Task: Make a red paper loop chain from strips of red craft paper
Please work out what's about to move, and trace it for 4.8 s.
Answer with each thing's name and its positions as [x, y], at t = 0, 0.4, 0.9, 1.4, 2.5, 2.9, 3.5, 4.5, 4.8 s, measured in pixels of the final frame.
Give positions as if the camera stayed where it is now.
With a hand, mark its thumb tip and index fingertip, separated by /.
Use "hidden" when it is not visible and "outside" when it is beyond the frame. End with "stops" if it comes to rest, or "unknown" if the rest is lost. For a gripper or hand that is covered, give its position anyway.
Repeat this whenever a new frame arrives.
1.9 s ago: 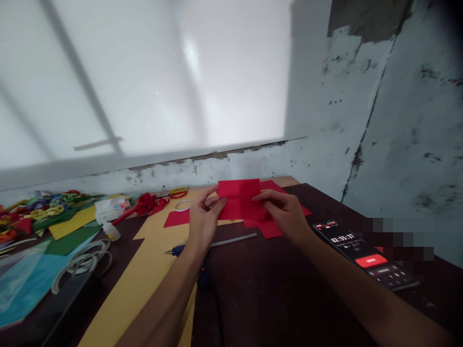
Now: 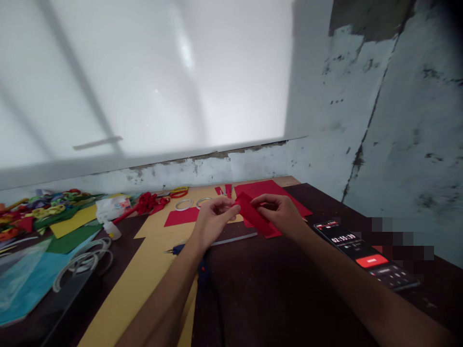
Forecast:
small red paper rectangle: [253, 215] [249, 217] [250, 218] [250, 218] [253, 228] [252, 228] [252, 233] [251, 223] [252, 217]
left hand: [241, 207]/[237, 206] [239, 205]/[236, 197] [238, 205]/[238, 200] [238, 205]/[238, 200] [244, 211]/[245, 206] [243, 211]/[245, 207] [247, 213]/[247, 210] [252, 214]/[249, 223] [255, 218]/[248, 227]
right hand: [256, 208]/[251, 207] [248, 212]/[244, 200] [248, 212]/[244, 203] [247, 212]/[244, 204] [248, 207]/[243, 209] [248, 208]/[244, 210] [247, 212]/[245, 217] [252, 203]/[252, 209] [257, 197]/[255, 202]

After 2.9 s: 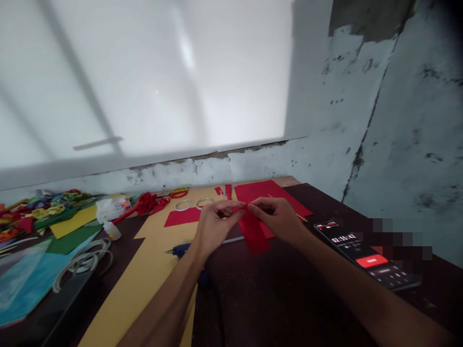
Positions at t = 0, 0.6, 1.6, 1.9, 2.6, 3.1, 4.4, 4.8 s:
small red paper rectangle: [252, 228] [252, 234] [251, 223] [252, 217] [253, 211] [245, 222] [258, 214] [263, 203]
left hand: [243, 211]/[245, 207] [247, 214]/[247, 210] [252, 214]/[249, 224] [255, 218]/[248, 227] [254, 220]/[248, 228] [241, 204]/[241, 207] [243, 215]/[244, 223] [233, 203]/[234, 208]
right hand: [248, 208]/[244, 210] [247, 212]/[245, 217] [252, 203]/[252, 209] [257, 197]/[255, 202] [261, 193]/[260, 199] [250, 204]/[251, 210] [262, 194]/[260, 199] [275, 186]/[272, 188]

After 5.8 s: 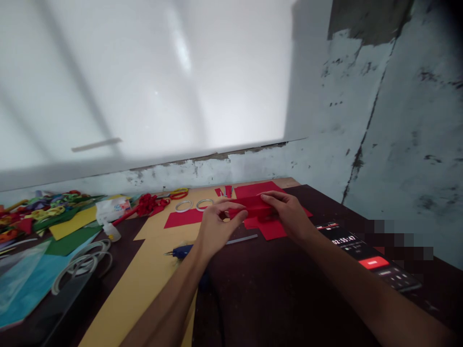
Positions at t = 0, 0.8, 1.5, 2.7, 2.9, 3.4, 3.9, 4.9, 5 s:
small red paper rectangle: [251, 207] [245, 210] [245, 211] [251, 206] [251, 206] [253, 250] stops
left hand: [246, 211]/[246, 210] [239, 206]/[241, 200] [241, 206]/[242, 201] [238, 204]/[237, 200] [237, 204]/[236, 199] [240, 244]/[243, 243] [238, 248]/[248, 249] [239, 251]/[247, 251] [235, 252]/[247, 251]
right hand: [261, 195]/[257, 196] [253, 206]/[254, 191] [257, 201]/[255, 199] [263, 194]/[261, 194] [263, 193]/[261, 192] [266, 240]/[266, 244] [266, 243]/[255, 244] [263, 249]/[255, 248] [267, 248]/[258, 247]

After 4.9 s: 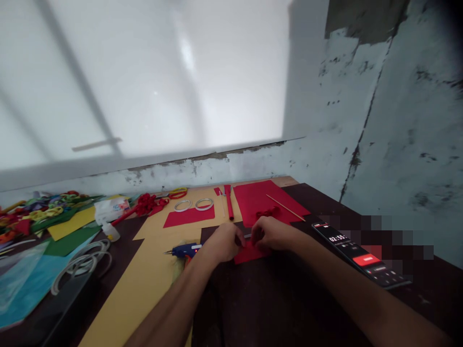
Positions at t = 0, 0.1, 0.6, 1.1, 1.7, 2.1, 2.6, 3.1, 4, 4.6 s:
small red paper rectangle: [250, 252] [251, 251] [252, 251] [255, 250] [252, 251] [252, 251] [251, 254] [251, 255] [252, 252] [244, 215]
left hand: [238, 250]/[246, 250] [234, 250]/[246, 250] [247, 243]/[244, 248] [242, 250]/[249, 248] [246, 250]/[248, 248] [244, 249]/[248, 248] [247, 249]/[248, 249] [246, 251]/[249, 251] [244, 244]/[252, 245] [242, 208]/[244, 206]
right hand: [261, 247]/[254, 246] [265, 246]/[257, 246] [272, 244]/[262, 245] [268, 243]/[257, 244] [263, 248]/[255, 244] [263, 248]/[256, 244] [261, 247]/[256, 246] [263, 248]/[256, 246] [262, 241]/[256, 242] [251, 208]/[248, 206]

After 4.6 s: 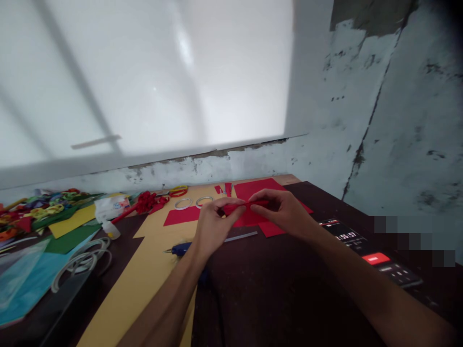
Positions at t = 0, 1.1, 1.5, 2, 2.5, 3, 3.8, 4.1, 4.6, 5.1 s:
right hand: [252, 207]/[250, 204] [254, 203]/[254, 202] [255, 201]/[256, 200] [253, 204]/[253, 205] [254, 202]/[254, 199] [252, 203]/[251, 196] [257, 198]/[251, 192] [252, 207]/[250, 203] [253, 205]/[252, 203] [255, 203]/[254, 202]

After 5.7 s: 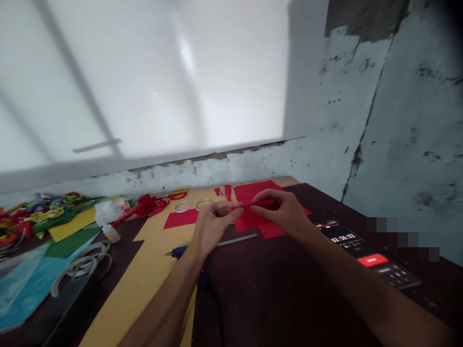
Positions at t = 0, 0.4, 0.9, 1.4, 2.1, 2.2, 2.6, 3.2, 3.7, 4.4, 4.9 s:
small red paper rectangle: [250, 217] [252, 216] [248, 221] [248, 215] [249, 215] [248, 212] [245, 220] [244, 209] [242, 202] stops
left hand: [244, 210]/[243, 205] [243, 209]/[242, 205] [245, 211]/[243, 206] [241, 209]/[241, 205] [243, 211]/[243, 208] [241, 211]/[240, 205] [242, 219]/[245, 213] [244, 214]/[241, 201] [240, 205]/[237, 197] [239, 205]/[237, 200] [239, 204]/[237, 201]
right hand: [251, 208]/[254, 204] [254, 205]/[257, 202] [251, 210]/[253, 205] [258, 200]/[254, 199] [263, 192]/[252, 199] [257, 199]/[248, 205] [255, 203]/[254, 201] [258, 198]/[254, 197] [252, 206]/[250, 188] [253, 202]/[253, 197] [253, 201]/[253, 198]

